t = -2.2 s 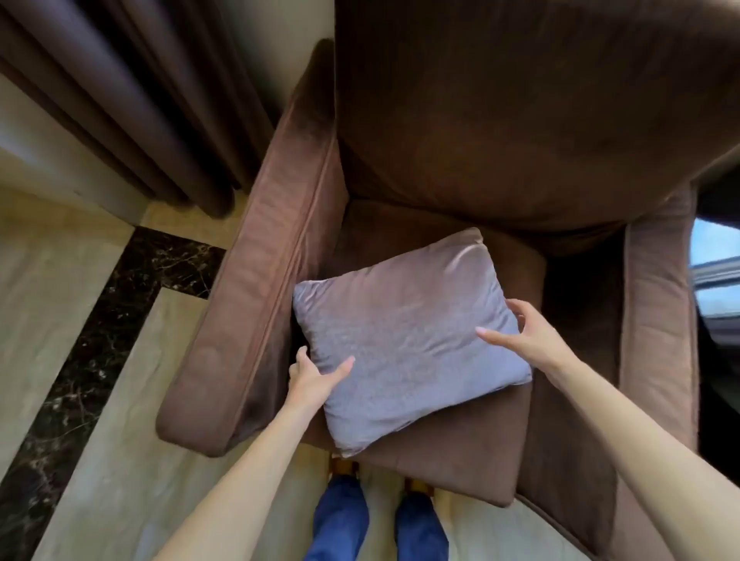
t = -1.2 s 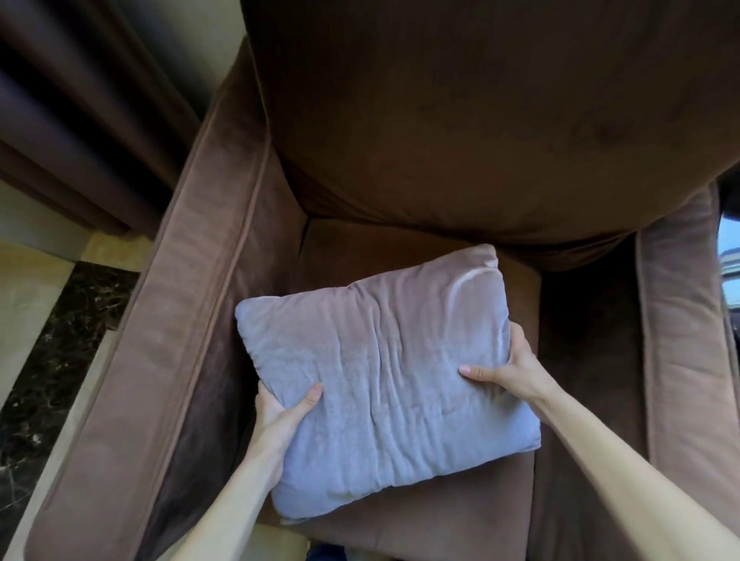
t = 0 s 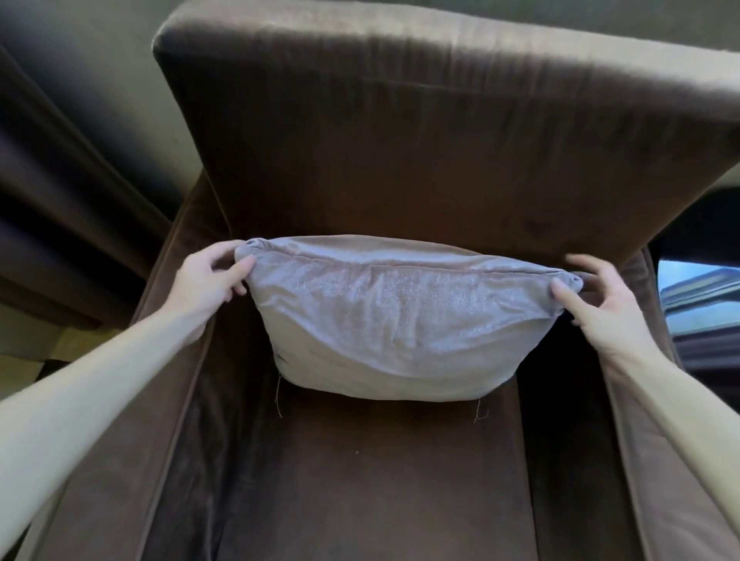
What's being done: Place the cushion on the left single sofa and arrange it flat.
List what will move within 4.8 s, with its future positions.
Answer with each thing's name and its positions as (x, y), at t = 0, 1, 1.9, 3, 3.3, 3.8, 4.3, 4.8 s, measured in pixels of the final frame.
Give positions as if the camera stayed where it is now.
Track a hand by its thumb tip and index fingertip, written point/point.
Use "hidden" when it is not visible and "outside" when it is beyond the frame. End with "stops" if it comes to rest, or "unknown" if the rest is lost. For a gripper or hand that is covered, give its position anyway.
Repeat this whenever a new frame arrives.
grey velvet cushion: (400, 318) (403, 318) (388, 322) (411, 322) (421, 321) (431, 323) (443, 329) (451, 333)
left hand: (254, 262)/(256, 249) (244, 275)/(264, 286) (275, 339)/(301, 347) (285, 260)/(285, 249) (264, 247)/(268, 246) (260, 248)/(263, 244) (479, 279)/(477, 269) (611, 322)/(583, 278)
right hand: (552, 284)/(564, 258) (483, 265)/(475, 249) (245, 252)/(258, 249) (509, 297)/(512, 285) (559, 273)/(566, 274) (596, 294)/(596, 285) (598, 287)/(602, 285) (555, 373)/(548, 323)

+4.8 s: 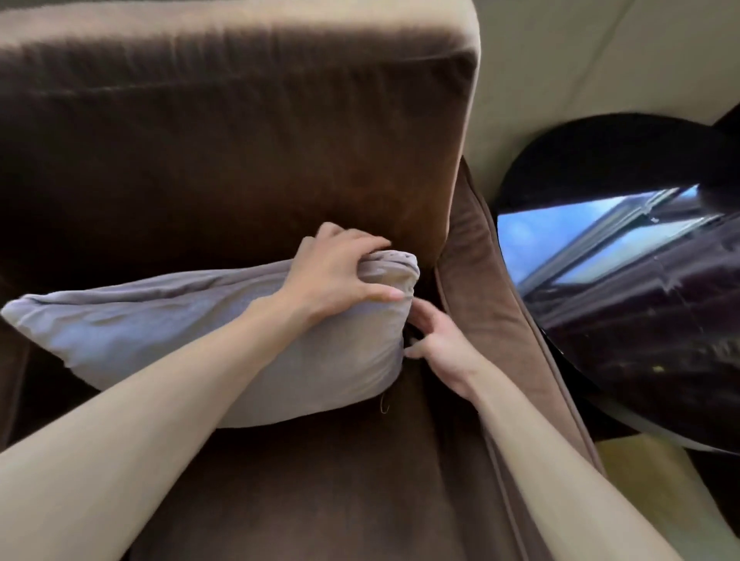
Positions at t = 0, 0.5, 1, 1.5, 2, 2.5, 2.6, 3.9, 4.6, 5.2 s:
grey velvet cushion: (266, 347) (273, 346) (275, 348) (249, 345) (227, 349) (247, 341) (242, 343) (260, 337) (267, 334) (251, 335)
left hand: (407, 294)/(393, 252) (399, 264)/(395, 252) (394, 257)/(388, 249) (108, 325)/(109, 305) (163, 328)/(158, 290) (134, 336)/(131, 292) (116, 338)/(107, 293) (235, 432)/(248, 413) (217, 485)/(243, 473) (178, 446)/(201, 397)
right hand: (400, 357)/(391, 305) (396, 351)/(390, 325) (393, 352)/(392, 354) (362, 284)/(365, 264) (297, 318)/(284, 278) (327, 320)/(324, 273) (339, 319)/(340, 274) (278, 414)/(260, 392) (318, 442)/(314, 443) (308, 431)/(342, 394)

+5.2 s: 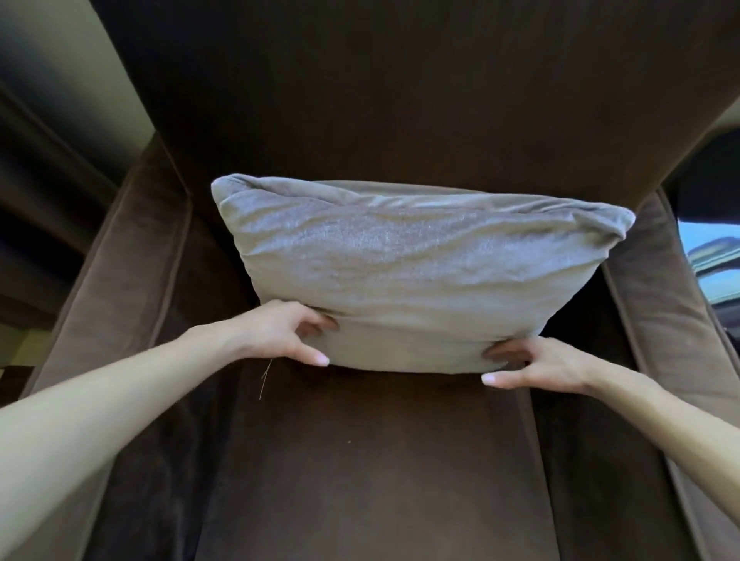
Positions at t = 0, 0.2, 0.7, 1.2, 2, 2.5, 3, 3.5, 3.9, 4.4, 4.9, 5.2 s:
grey velvet cushion: (410, 275) (407, 275) (405, 282) (406, 272) (404, 266) (382, 273) (377, 279) (398, 275) (408, 282) (370, 286) (399, 295) (425, 283)
left hand: (333, 370)/(339, 329) (295, 250)/(293, 247) (324, 207)/(314, 206) (270, 182)/(266, 182) (212, 171)/(210, 168) (212, 284)/(242, 292) (245, 323)/(275, 332) (246, 167)/(254, 160) (245, 164)/(252, 167) (612, 233)/(589, 220) (562, 197)/(544, 184) (462, 178)/(453, 172)
right hand: (486, 382)/(481, 359) (512, 304)/(521, 302) (484, 224)/(489, 215) (562, 215)/(558, 211) (631, 229)/(620, 218) (402, 212)/(406, 183) (237, 169)/(239, 170) (570, 252)/(564, 227) (630, 233)/(619, 211) (512, 363)/(505, 348) (570, 322)/(563, 315) outside/(709, 258)

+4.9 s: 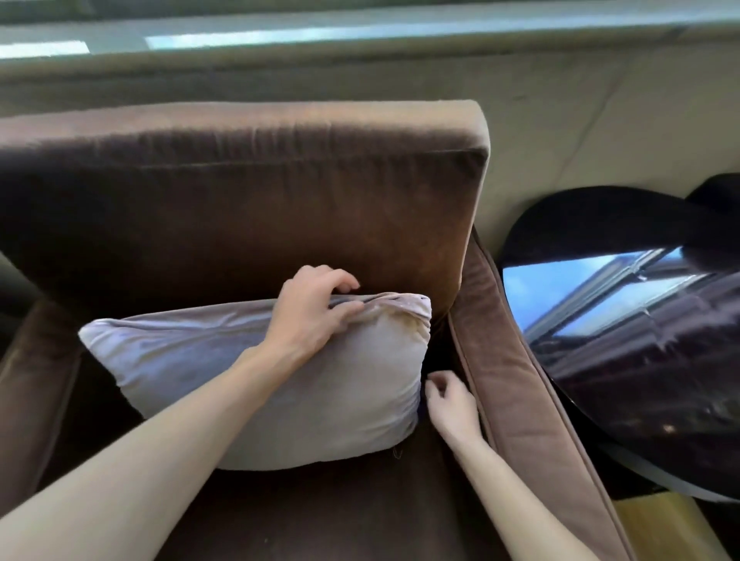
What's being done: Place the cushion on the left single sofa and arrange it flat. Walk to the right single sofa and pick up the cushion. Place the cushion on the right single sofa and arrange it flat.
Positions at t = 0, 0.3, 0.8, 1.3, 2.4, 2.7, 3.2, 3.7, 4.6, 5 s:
grey velvet cushion: (283, 387) (312, 369) (312, 369) (312, 369) (312, 369) hidden hidden hidden hidden hidden
left hand: (363, 301)/(357, 289) (185, 353)/(204, 335) unknown
right hand: (430, 385)/(429, 378) (439, 344)/(424, 352) unknown

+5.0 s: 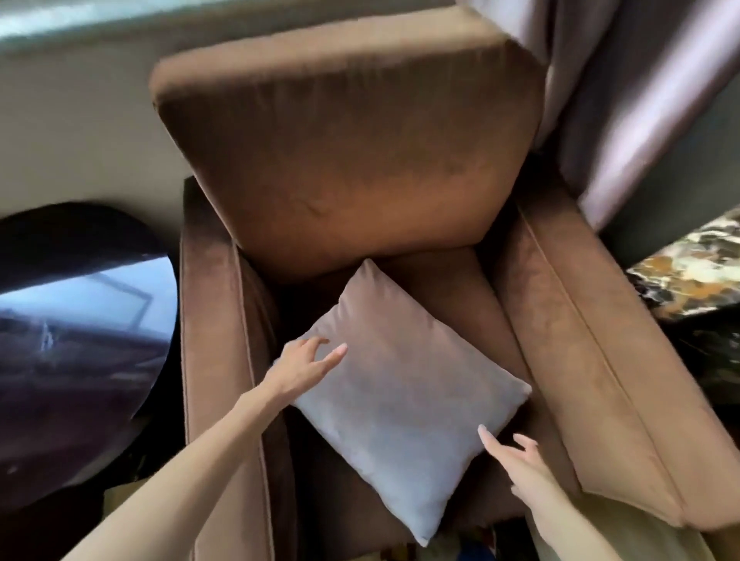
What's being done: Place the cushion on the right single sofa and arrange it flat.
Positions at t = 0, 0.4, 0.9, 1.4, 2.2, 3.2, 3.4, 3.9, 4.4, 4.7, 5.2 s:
grey velvet cushion: (399, 396) (400, 391) (411, 356) (390, 265) (386, 268) (393, 270) (380, 274) (374, 273) (365, 272) (379, 270) (392, 270)
left hand: (350, 347)/(327, 344) (363, 326)/(340, 317) (344, 326)/(330, 309) (319, 294)/(299, 260) (261, 243)/(259, 242) (276, 312)/(301, 320) (281, 332)/(302, 333) (277, 337)/(301, 336) (261, 298)/(286, 293) (277, 247)/(273, 238) (298, 243)/(287, 233)
right hand: (479, 433)/(508, 433) (448, 404)/(475, 415) (469, 391)/(502, 377) (463, 247)/(484, 221) (483, 192)/(481, 186) (297, 227)/(296, 214) (240, 252)/(246, 248) (245, 233)/(251, 237) (319, 242)/(320, 222) (409, 225)/(409, 212) (469, 216)/(473, 197)

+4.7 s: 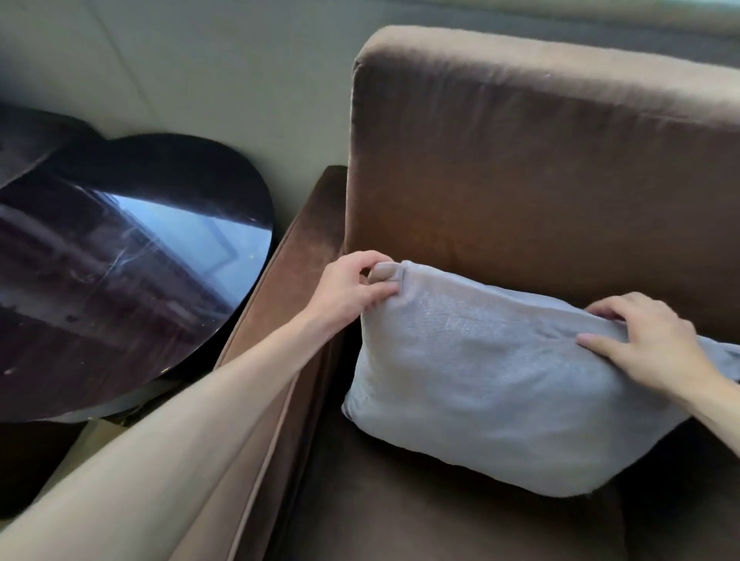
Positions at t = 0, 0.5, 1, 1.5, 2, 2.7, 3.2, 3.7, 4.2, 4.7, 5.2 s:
grey velvet cushion: (515, 382) (530, 389) (518, 384) (552, 388) (525, 383) (530, 386) (527, 392) (511, 379) (506, 378) (505, 381) (512, 373)
left hand: (396, 285)/(397, 272) (423, 293)/(416, 275) (493, 274)/(482, 259) (548, 313)/(560, 305) (701, 329)/(685, 322) (485, 374)/(507, 337) (468, 396)/(487, 359) (408, 391)/(443, 374) (411, 419)/(453, 411) (473, 478)/(486, 485) (456, 419)/(448, 406)
right hand: (575, 340)/(582, 323) (671, 371)/(686, 347) (717, 382)/(720, 356) (697, 431)/(700, 385) (597, 484)/(592, 473) (501, 362)/(502, 327) (598, 420)/(606, 386) (598, 438)/(600, 398) (560, 469)/(530, 430) (536, 471)/(526, 475) (611, 450)/(584, 467)

